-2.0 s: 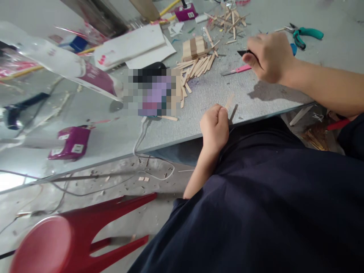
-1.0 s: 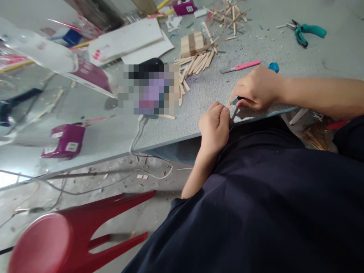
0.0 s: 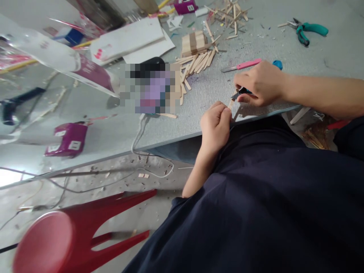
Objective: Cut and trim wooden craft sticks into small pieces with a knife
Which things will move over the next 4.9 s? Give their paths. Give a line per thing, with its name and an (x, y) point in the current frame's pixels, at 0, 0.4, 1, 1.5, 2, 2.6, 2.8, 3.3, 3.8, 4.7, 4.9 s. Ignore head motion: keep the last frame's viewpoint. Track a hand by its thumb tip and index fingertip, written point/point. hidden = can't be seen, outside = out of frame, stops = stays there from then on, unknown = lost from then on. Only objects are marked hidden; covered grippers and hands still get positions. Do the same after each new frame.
wooden craft stick: (231, 103) (233, 105) (235, 107) (234, 107) (231, 104) (230, 105) (230, 106) (233, 108) (221, 101) (226, 90) (227, 91)
blue and black utility knife: (243, 92) (244, 98) (244, 100) (243, 101) (240, 99) (239, 100) (238, 99) (248, 99) (249, 97) (241, 95) (238, 101)
left hand: (227, 109)/(226, 123) (228, 110)/(226, 123) (229, 112)/(225, 123) (228, 112)/(225, 124) (223, 106)/(222, 121) (225, 107)/(222, 122) (225, 109)/(223, 122) (227, 106)/(222, 124) (236, 102)/(238, 100) (228, 103)/(234, 112) (228, 103)/(235, 111)
right hand: (233, 100)/(238, 87) (238, 106)/(237, 98) (240, 106)/(241, 102) (240, 106)/(242, 103) (234, 104)/(238, 95) (234, 107)/(239, 93) (231, 106)/(237, 90) (239, 105)/(241, 106) (235, 106)/(238, 107) (232, 101)/(237, 96) (232, 104)/(238, 101)

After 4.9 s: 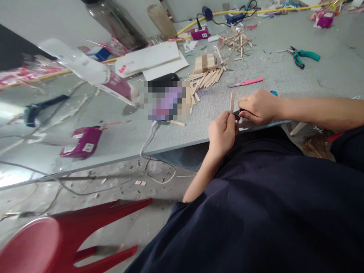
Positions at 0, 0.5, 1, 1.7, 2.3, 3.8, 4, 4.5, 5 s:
blue and black utility knife: (241, 112) (242, 110) (241, 110) (241, 112) (242, 99) (242, 110) (242, 110) (240, 110) (246, 90)
left hand: (232, 114)/(238, 122) (233, 114)/(232, 128) (233, 113)/(229, 127) (232, 115)/(231, 130) (232, 114)/(230, 129) (234, 114)/(232, 128) (235, 114)/(231, 126) (233, 113)/(231, 125) (233, 114)/(232, 128)
right hand: (236, 115)/(241, 112) (236, 114)/(242, 110) (235, 113)/(243, 108) (233, 116)/(242, 107) (235, 103)/(240, 102) (237, 115)/(244, 113) (238, 114)/(246, 114) (236, 113)/(244, 111) (237, 95)/(240, 91)

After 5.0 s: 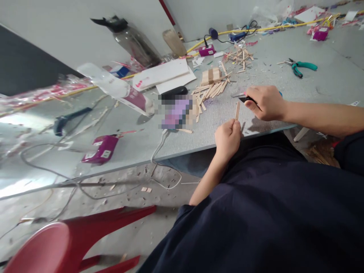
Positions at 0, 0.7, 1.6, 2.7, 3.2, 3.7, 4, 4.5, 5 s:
wooden craft stick: (238, 111) (241, 116) (249, 123) (234, 114) (234, 112) (233, 106) (232, 104) (236, 114) (236, 115)
blue and black utility knife: (248, 99) (253, 119) (256, 123) (255, 120) (254, 118) (253, 112) (253, 113) (256, 113) (256, 113)
left hand: (236, 121)/(236, 134) (242, 124)/(238, 137) (263, 154)/(257, 132) (260, 147)/(256, 116) (258, 142)/(256, 113) (238, 112)/(244, 119) (237, 108)/(239, 118) (242, 117)/(243, 123) (242, 119)/(246, 124)
right hand: (240, 104)/(242, 100) (247, 123)/(236, 117) (249, 129)/(234, 128) (244, 128)/(235, 123) (242, 124)/(236, 122) (239, 122)/(240, 119) (242, 123)/(243, 121) (241, 126)/(246, 122) (240, 127)/(249, 120)

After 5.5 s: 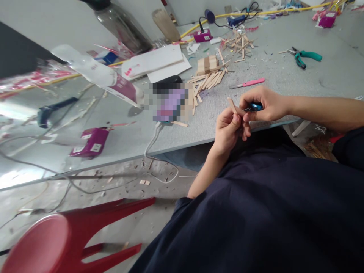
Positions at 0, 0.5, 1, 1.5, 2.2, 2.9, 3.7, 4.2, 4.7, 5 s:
wooden craft stick: (233, 107) (231, 107) (230, 109) (231, 110) (239, 94) (240, 95) (240, 99) (237, 97) stops
blue and black utility knife: (255, 107) (259, 105) (259, 105) (258, 106) (258, 96) (253, 98) (251, 102) stops
left hand: (241, 113)/(244, 119) (238, 112)/(244, 119) (240, 112)/(244, 120) (239, 112)/(243, 121) (241, 103)/(247, 113) (242, 105)/(243, 117) (237, 107)/(235, 123) (242, 109)/(238, 124) stops
right hand: (238, 123)/(247, 115) (239, 122)/(247, 118) (240, 125)/(247, 119) (241, 127)/(247, 118) (254, 108)/(252, 103) (245, 105)/(253, 103) (240, 107)/(247, 105) (238, 108)/(247, 106) unknown

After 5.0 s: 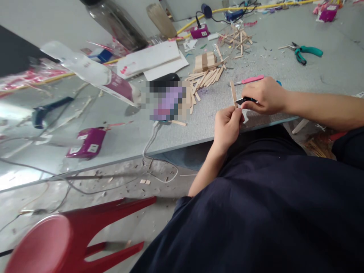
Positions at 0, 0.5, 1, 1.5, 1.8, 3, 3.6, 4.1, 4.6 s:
wooden craft stick: (234, 94) (235, 98) (239, 98) (238, 99) (239, 98) (227, 102) (232, 91) (230, 109) (229, 107)
blue and black utility knife: (248, 99) (251, 104) (249, 106) (250, 110) (248, 110) (256, 103) (253, 101) (257, 107) (256, 106)
left hand: (240, 108)/(240, 123) (243, 112)/(241, 125) (245, 116)/(244, 127) (248, 111)/(244, 126) (246, 112)/(246, 124) (238, 109)/(244, 117) (238, 104)/(242, 115) (241, 115)/(246, 125) (237, 113)/(241, 124)
right hand: (236, 108)/(242, 101) (241, 106)/(237, 108) (238, 113)/(239, 107) (243, 109)/(239, 110) (239, 107)/(238, 107) (238, 122)/(244, 113) (238, 114)/(242, 111) (243, 128)/(245, 119) (241, 127)/(244, 118)

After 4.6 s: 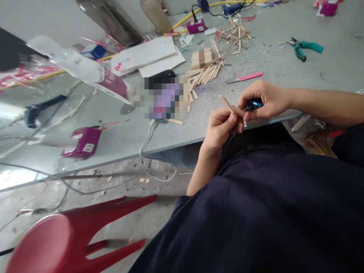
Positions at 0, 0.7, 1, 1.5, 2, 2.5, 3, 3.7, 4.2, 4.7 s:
wooden craft stick: (226, 105) (226, 104) (225, 103) (214, 99) (212, 103) (219, 106) (216, 111) (215, 112) (218, 109) (220, 107)
blue and black utility knife: (255, 104) (255, 103) (255, 103) (256, 101) (254, 96) (255, 96) (256, 94) (256, 94) (255, 99) (258, 100)
left hand: (235, 111)/(240, 122) (235, 109)/(239, 120) (235, 109)/(239, 120) (228, 104)/(235, 116) (226, 108)/(233, 119) (228, 111)/(237, 120) (227, 117)/(238, 124) (228, 118)/(238, 124) unknown
right hand: (240, 125)/(243, 116) (240, 124)/(242, 116) (240, 123)/(242, 116) (239, 120)/(242, 113) (234, 110)/(243, 108) (237, 110)/(247, 111) (239, 110)/(244, 110) (238, 112)/(244, 110) (235, 114)/(238, 114) (240, 117)/(237, 117)

